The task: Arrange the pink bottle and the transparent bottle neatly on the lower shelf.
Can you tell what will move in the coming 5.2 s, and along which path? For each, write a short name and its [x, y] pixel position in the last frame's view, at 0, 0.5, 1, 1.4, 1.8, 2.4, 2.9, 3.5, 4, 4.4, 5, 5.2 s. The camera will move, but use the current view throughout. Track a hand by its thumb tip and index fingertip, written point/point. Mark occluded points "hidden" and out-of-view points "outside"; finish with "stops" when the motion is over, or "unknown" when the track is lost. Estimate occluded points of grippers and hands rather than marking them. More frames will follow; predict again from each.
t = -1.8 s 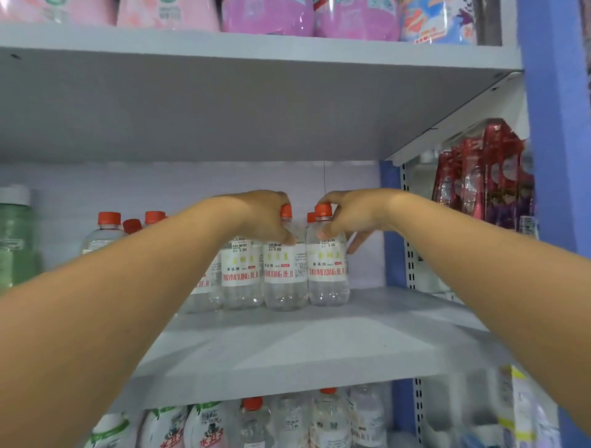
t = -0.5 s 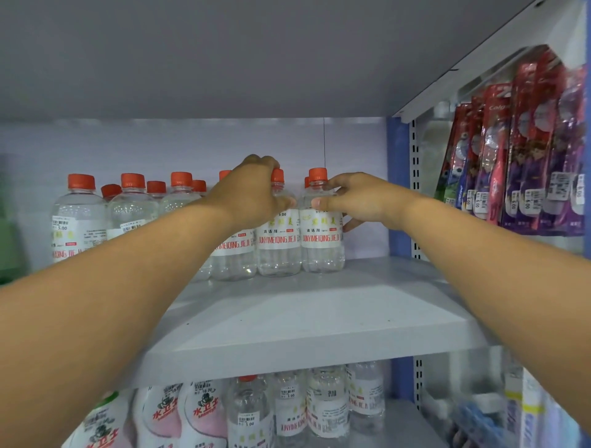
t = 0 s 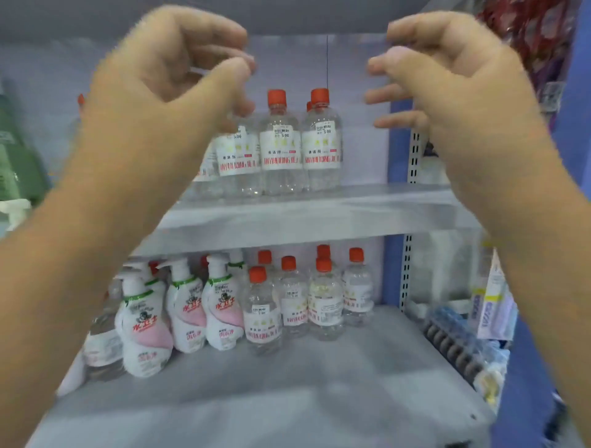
clear bottle with red cap: [261, 314] [261, 314] [224, 355] [226, 377] [180, 447] [267, 142] [280, 147] [281, 149] [282, 149] [281, 149] stops
clear bottle with red cap: [325, 302] [325, 302] [358, 349] [359, 368] [403, 417] [368, 132] [337, 144] [330, 146] [332, 146] [331, 147] [333, 151] [333, 151]
left hand: [234, 72]/[241, 50] [284, 313]/[252, 287] [250, 379]/[217, 328] [248, 408]/[220, 357] outside/[201, 366] [302, 148]/[249, 129] [313, 167]/[261, 134] [297, 156]/[260, 130] [299, 166]/[264, 140] [298, 167]/[269, 145] [229, 41]/[224, 75] [16, 5]/[55, 47]
right hand: [396, 61]/[392, 39] [300, 305]/[337, 276] [334, 367]/[357, 311] [340, 401]/[357, 354] outside/[376, 376] [341, 148]/[360, 131] [325, 160]/[335, 155] [325, 166]/[336, 153] [326, 168]/[332, 151] [323, 169]/[334, 150] [385, 33]/[368, 89] [364, 55]/[343, 111]

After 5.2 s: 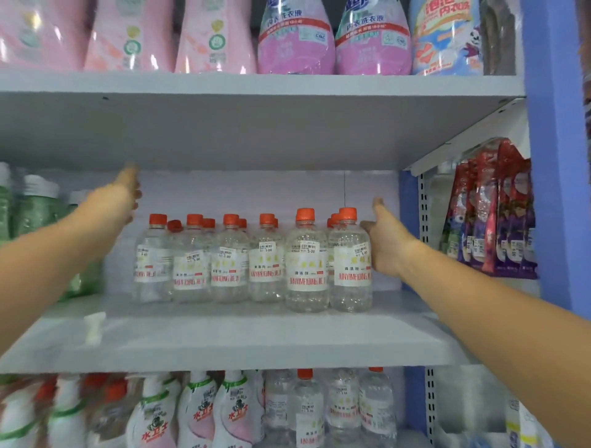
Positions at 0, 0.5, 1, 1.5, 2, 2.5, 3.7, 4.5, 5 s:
clear bottle with red cap: [307, 414] [307, 414] [307, 414] [307, 414] [307, 414] [307, 414] [307, 414] outside outside
clear bottle with red cap: [378, 408] [378, 408] [378, 408] [378, 408] [378, 408] [378, 408] [378, 408] outside outside
left hand: [131, 165]/[146, 183] [141, 229]/[155, 258] [189, 203]/[188, 212] [305, 266]/[283, 247] [306, 281]/[288, 248] [309, 276]/[286, 249] [292, 433]/[279, 409] outside/[266, 428] outside
right hand: [373, 194]/[357, 227] [365, 206]/[335, 235] [376, 215]/[358, 243] [363, 218]/[339, 248] [343, 229]/[353, 245] [335, 269]/[353, 250] [367, 419]/[377, 400] outside/[379, 420] outside

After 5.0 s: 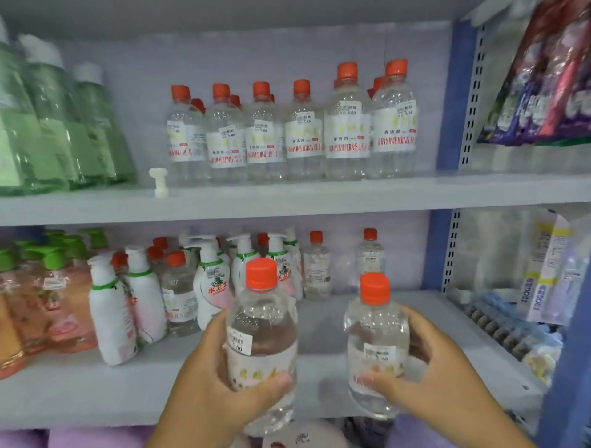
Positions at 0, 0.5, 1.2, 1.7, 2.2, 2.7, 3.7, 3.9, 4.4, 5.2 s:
clear bottle with red cap: [262, 349] [174, 51] [249, 131] [255, 133] [255, 133] [256, 133] [253, 129] stops
clear bottle with red cap: [377, 347] [281, 55] [297, 128] [301, 131] [301, 131] [301, 131] [301, 122] stops
clear bottle with red cap: [317, 267] [317, 267] [317, 267] [317, 267] [317, 267] [317, 267] [317, 267] [316, 263] [327, 281] [249, 334]
clear bottle with red cap: [370, 257] [370, 257] [370, 257] [370, 257] [370, 257] [370, 257] [370, 257] [368, 262] [368, 277] [324, 330]
left hand: [300, 393]/[266, 303] [204, 62]/[193, 37] [273, 135]/[243, 134] [259, 151]/[251, 112] [262, 144]/[248, 116] [261, 149]/[247, 131] [313, 257]/[306, 248] [333, 247]/[310, 236] [346, 271]/[324, 259] [269, 361]/[247, 313]
right hand: [362, 383]/[368, 315] [244, 86]/[279, 45] [273, 138]/[311, 78] [283, 116]/[293, 63] [287, 102]/[292, 62] [288, 103]/[291, 58] [368, 266]/[378, 254] [354, 260]/[377, 249] [360, 279]/[366, 260] [313, 357]/[325, 315]

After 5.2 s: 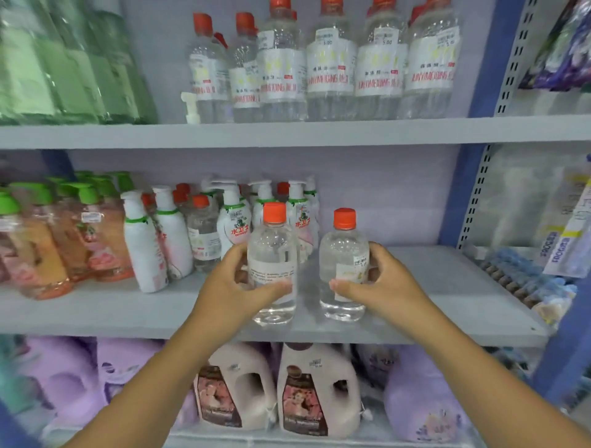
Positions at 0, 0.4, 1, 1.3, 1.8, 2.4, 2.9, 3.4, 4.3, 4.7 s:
clear bottle with red cap: [273, 266] outside [116, 38] [149, 50] [174, 61] [182, 66] stops
clear bottle with red cap: [344, 267] hidden [161, 22] [192, 41] [211, 54] [226, 63] [224, 64] [229, 66] stops
left hand: [292, 288]/[272, 247] outside [161, 47]/[143, 46] [185, 64]/[165, 57] [192, 71]/[182, 63] [194, 91]/[181, 64] [198, 95]/[181, 74] [194, 90]/[181, 72] [146, 24]/[134, 1] [207, 239]/[204, 224]
right hand: [332, 289]/[344, 254] [34, 91]/[134, 49] [184, 50]/[219, 43] [193, 65]/[250, 77] [199, 74]/[245, 1] [216, 3]/[234, 8] outside [216, 1]/outside outside [285, 225]/[299, 212]

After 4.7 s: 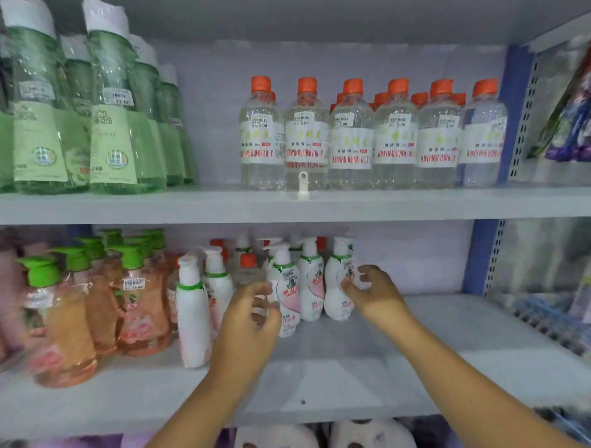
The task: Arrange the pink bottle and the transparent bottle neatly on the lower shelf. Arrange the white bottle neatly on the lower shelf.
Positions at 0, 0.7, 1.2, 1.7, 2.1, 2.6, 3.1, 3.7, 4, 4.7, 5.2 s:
white and pink pump bottle: [285, 294] [368, 296] [387, 300] stops
white and pink pump bottle: [339, 282] [420, 280] [430, 270] stops
white and pink pump bottle: [193, 316] [193, 316] [193, 316] [193, 316] [192, 313] [291, 314] [371, 315] stops
white and pink pump bottle: [220, 291] [220, 291] [220, 291] [220, 291] [222, 299] [348, 310] [465, 313] stops
clear bottle with red cap: hidden hidden hidden hidden hidden [188, 299] [188, 299] [188, 299] [193, 306] [206, 325] [256, 345]
clear bottle with red cap: [248, 277] [248, 277] [248, 277] [248, 277] [248, 277] [248, 277] [248, 277] [248, 277] [244, 296] [269, 320] [332, 340]
left hand: [276, 305]/[276, 290] [377, 275]/[355, 266] [400, 282]/[365, 266] [208, 285]/[158, 280] [208, 321]/[187, 280] [310, 323]/[287, 289] [398, 326]/[365, 289] [192, 262]/[184, 264] [203, 268]/[185, 265] [220, 330]/[207, 295] [285, 363]/[257, 327]
right hand: [342, 284]/[350, 269] [405, 288]/[421, 276] [436, 265]/[439, 254] [231, 251]/[232, 257] [205, 268]/[210, 277] [348, 278]/[349, 275] [455, 286]/[459, 276] [234, 276]/[252, 256] [227, 283]/[247, 268] [252, 334]/[269, 303] [319, 364]/[327, 331]

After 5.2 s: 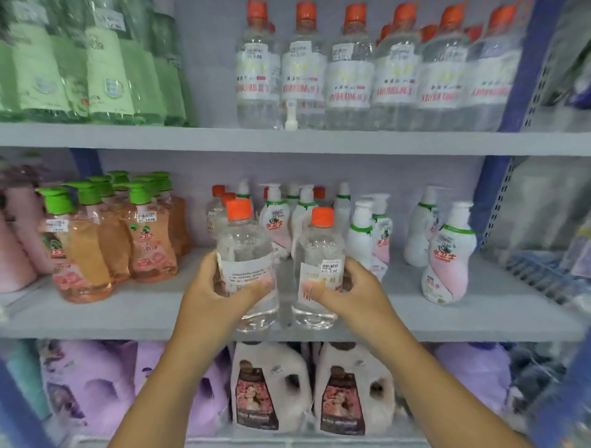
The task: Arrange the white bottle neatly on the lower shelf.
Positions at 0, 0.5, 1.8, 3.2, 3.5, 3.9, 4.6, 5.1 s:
clear bottle with red cap: [248, 268] [558, 47] [463, 73] [456, 75] [452, 76] [458, 70] stops
clear bottle with red cap: [319, 270] outside [556, 61] [550, 63] [538, 67] [540, 61] [540, 61] hidden
clear bottle with red cap: [226, 211] [226, 211] [226, 211] [226, 211] [226, 211] [226, 211] [226, 211] [227, 232]
left hand: [272, 283]/[249, 253] outside/[560, 36] [511, 83]/[458, 80] [508, 87]/[475, 70] [505, 86]/[473, 73] [561, 72]/[478, 16] [241, 241]/[228, 230] [240, 242]/[231, 231]
right hand: [305, 288]/[315, 262] outside [540, 82]/[562, 70] [535, 85]/[559, 71] [532, 86]/[537, 73] [560, 69]/[581, 39] [344, 274]/[359, 254] [298, 228]/[307, 214]

